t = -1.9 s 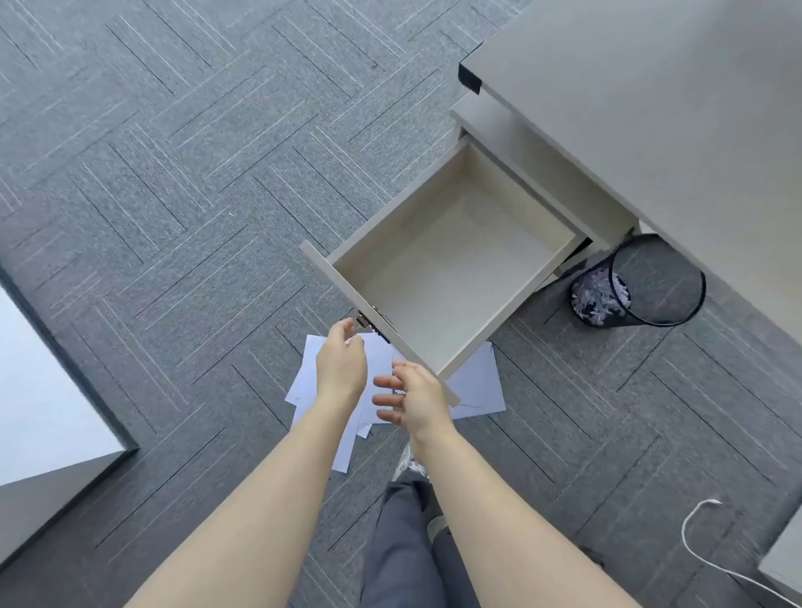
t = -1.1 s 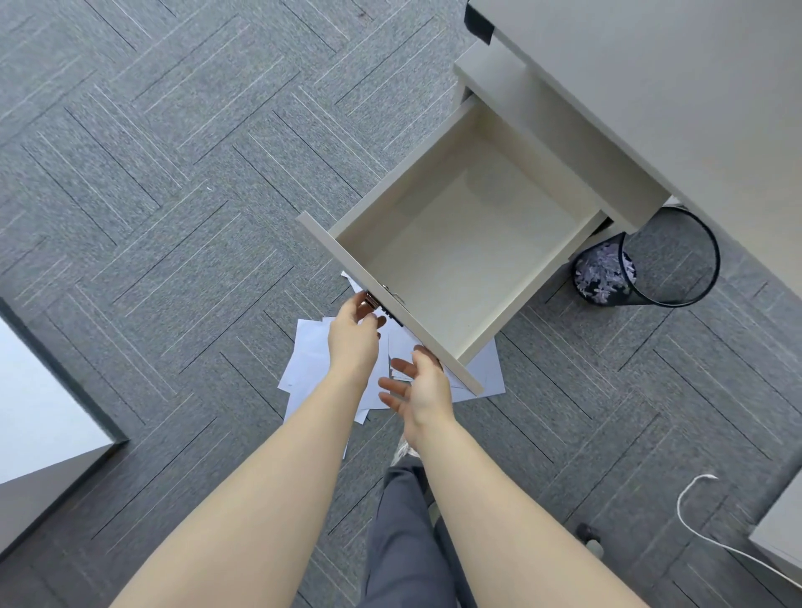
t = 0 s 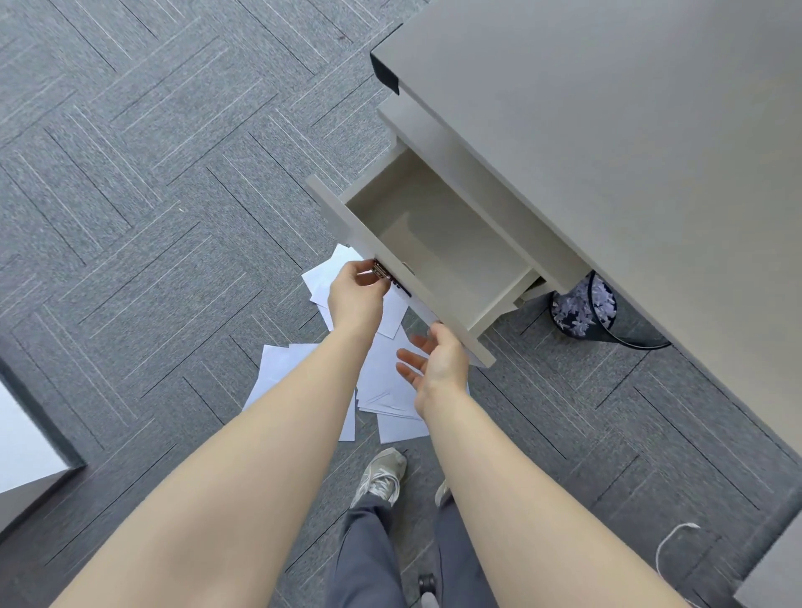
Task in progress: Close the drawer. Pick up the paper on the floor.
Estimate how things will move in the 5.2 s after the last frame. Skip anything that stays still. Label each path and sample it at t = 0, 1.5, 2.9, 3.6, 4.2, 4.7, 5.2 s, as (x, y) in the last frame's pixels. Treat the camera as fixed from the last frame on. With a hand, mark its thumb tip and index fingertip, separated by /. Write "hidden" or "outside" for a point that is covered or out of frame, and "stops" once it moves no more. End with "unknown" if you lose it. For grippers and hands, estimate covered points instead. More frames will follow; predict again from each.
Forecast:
beige cabinet drawer: (426, 251) (452, 223) (454, 211) hidden hidden hidden hidden
stack of white paper: (286, 376) (286, 376) (286, 376) (286, 376) (295, 406) (295, 405) (303, 402)
left hand: (387, 280)/(378, 265) (450, 217)/(443, 202) (421, 250)/(409, 242) (306, 409)/(302, 411) (288, 424)/(265, 421) (281, 421)/(250, 425) (273, 425)/(270, 434)
right hand: (431, 328)/(421, 332) (497, 274)/(487, 266) (461, 284)/(464, 268) (355, 375)/(354, 366) (345, 381)/(356, 376) (340, 368)/(343, 359) (330, 365)/(340, 356)

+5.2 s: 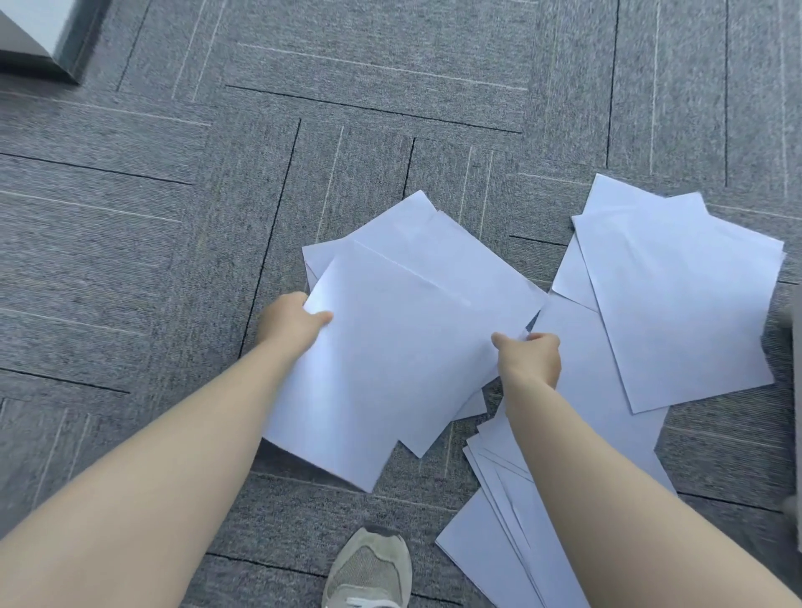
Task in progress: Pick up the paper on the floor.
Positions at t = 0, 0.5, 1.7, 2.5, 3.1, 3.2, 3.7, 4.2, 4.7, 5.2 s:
stack of white paper: (395, 332) (386, 325) (478, 333) (532, 330) (533, 332) (529, 333) (489, 328) (508, 328) (518, 328) (516, 328)
white paper sheets: hidden hidden (678, 288) (694, 289) (695, 283) (690, 294) (488, 318) hidden hidden hidden
white paper sheets: hidden hidden hidden hidden hidden hidden (672, 280) (672, 280) (676, 278) (515, 423)
left hand: (328, 313)/(311, 317) (334, 320)/(319, 325) (384, 324)/(377, 311) (396, 309)/(388, 301) (396, 311)/(388, 300) (396, 310)/(389, 300) (395, 279)/(403, 302) (385, 302)/(383, 304) (382, 303)/(381, 303) (375, 304)/(372, 304)
right hand: (502, 334)/(524, 339) (496, 306)/(514, 300) (620, 338)/(653, 305) (652, 333)/(648, 295) (661, 325)/(650, 289) (660, 312)/(651, 289) (446, 320)/(440, 299) (564, 293)/(573, 272) (582, 289)/(577, 279) (548, 299)/(545, 318)

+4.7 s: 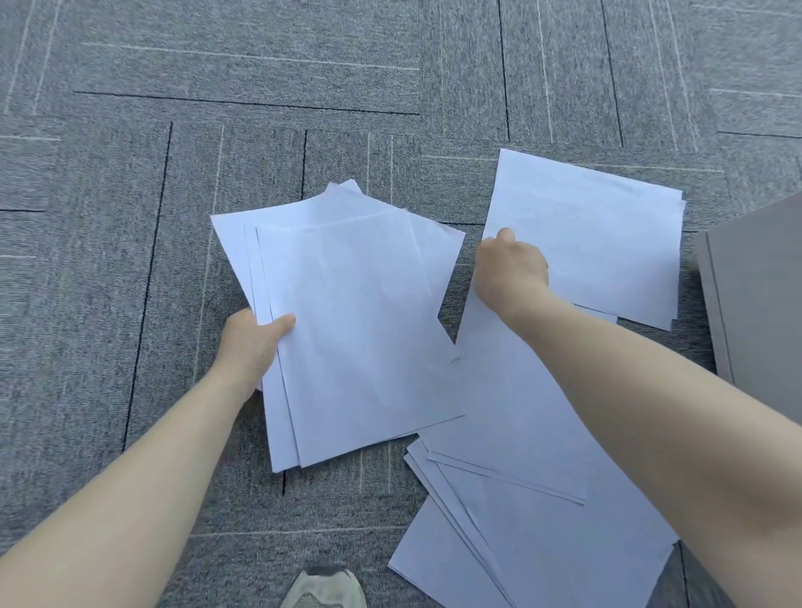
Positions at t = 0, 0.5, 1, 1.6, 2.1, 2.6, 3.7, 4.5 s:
stack of white paper: (348, 326) (332, 323) (328, 323) (324, 322) (317, 333) (317, 335) (312, 343) (310, 343)
white paper sheets: (583, 241) (445, 422) (455, 403) (457, 403) (425, 419) (449, 391) hidden hidden
white paper sheet: hidden (592, 230) (592, 230) (592, 230) (592, 230) (592, 230) (575, 226) (546, 363)
left hand: (291, 314)/(291, 315) (283, 316)/(281, 317) (285, 316)/(279, 317) (292, 318)/(285, 317) (270, 323)/(268, 323) (271, 331)/(279, 327) (275, 321)/(274, 314) (268, 324)/(269, 310)
right hand: (500, 266)/(495, 257) (465, 282)/(466, 303) (539, 341)/(624, 314) (550, 339)/(631, 327) (514, 351)/(520, 322) (491, 303)/(483, 271) (517, 278)/(523, 237) (526, 398)/(505, 359)

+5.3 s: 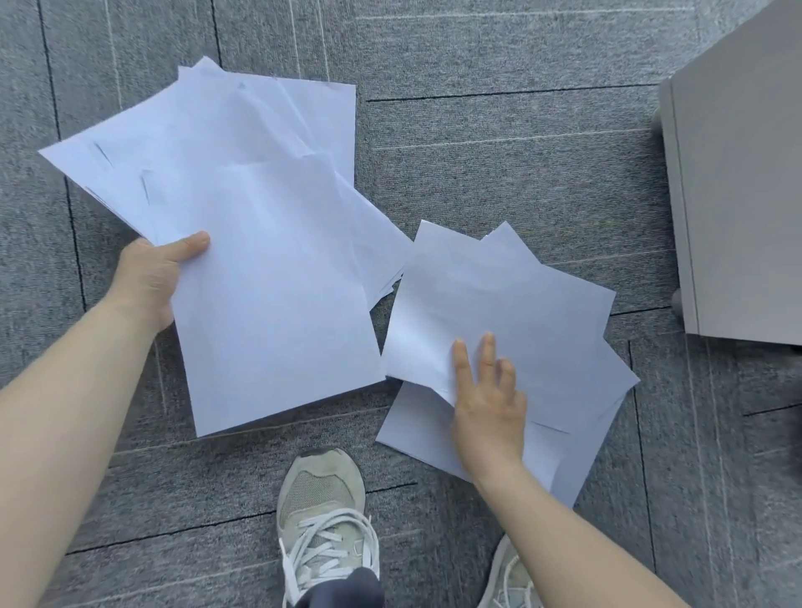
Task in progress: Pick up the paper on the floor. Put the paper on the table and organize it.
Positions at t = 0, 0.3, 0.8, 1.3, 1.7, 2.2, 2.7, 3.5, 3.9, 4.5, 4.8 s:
stack of white paper: (251, 244) (249, 238) (253, 234) (260, 234) (283, 223) (297, 228) (352, 215) (396, 152) hidden hidden hidden
white paper sheet: (499, 326) (473, 358) (472, 356) (513, 328) (467, 169) hidden hidden hidden hidden hidden hidden
small pile of white paper: (526, 407) (523, 422) (514, 428) (541, 380) (488, 232) (373, 184) hidden hidden hidden hidden hidden
left hand: (210, 239)/(208, 222) (211, 236)/(211, 220) (215, 237)/(211, 220) (215, 231)/(207, 215) (234, 222)/(235, 213) (260, 186)/(309, 211) (309, 228)/(305, 214) (296, 125)/(309, 111) unknown
right hand: (478, 428)/(462, 359) (463, 465)/(446, 404) (431, 489)/(427, 415) (473, 409)/(470, 373) (443, 251)/(440, 242) (311, 212)/(311, 187) (311, 202)/(304, 244) (531, 43)/(575, 32) unknown

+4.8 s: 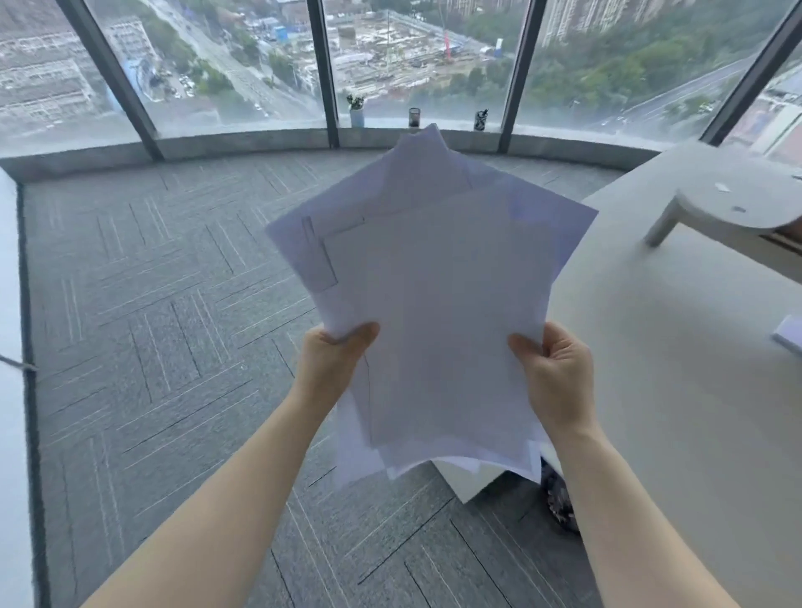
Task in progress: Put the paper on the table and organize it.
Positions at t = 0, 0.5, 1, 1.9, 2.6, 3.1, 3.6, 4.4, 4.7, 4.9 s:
stack of white paper: (436, 307) (738, 273) (759, 398) (782, 401) outside outside (798, 404) outside (793, 408) outside
left hand: (377, 328)/(378, 333) (625, 309)/(610, 318) (670, 368)/(679, 360) (707, 371)/(697, 350) (763, 316)/(738, 323) (707, 310)/(716, 284) (688, 325)/(678, 308) (707, 339)/(714, 331) (688, 337)/(680, 286) (697, 327)/(731, 261)
right hand: (513, 340)/(505, 339) outside outside outside outside outside outside outside outside outside

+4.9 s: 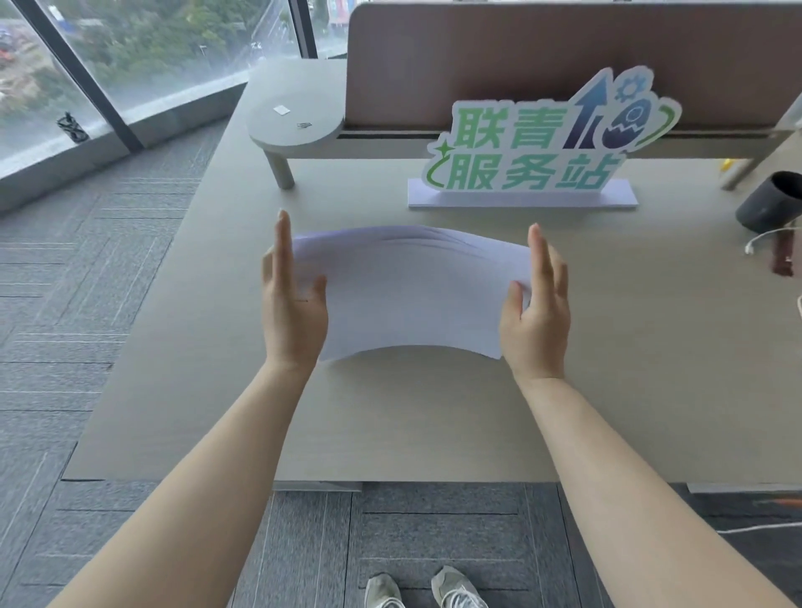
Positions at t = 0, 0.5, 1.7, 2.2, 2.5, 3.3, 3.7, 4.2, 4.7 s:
left hand: (317, 283)/(280, 213) (327, 278)/(318, 248) (315, 269)/(308, 259) (343, 319)/(339, 307) (334, 272)/(306, 250) (306, 241)/(314, 238) (343, 292)/(338, 276) (308, 253)/(298, 236) (334, 278)/(316, 255)
right hand: (528, 288)/(538, 229) (517, 279)/(520, 238) (499, 291)/(499, 279) (487, 303)/(490, 283) (519, 282)/(561, 229) (498, 292)/(503, 273) (494, 300)/(489, 292) (512, 293)/(527, 258) (500, 302)/(499, 284)

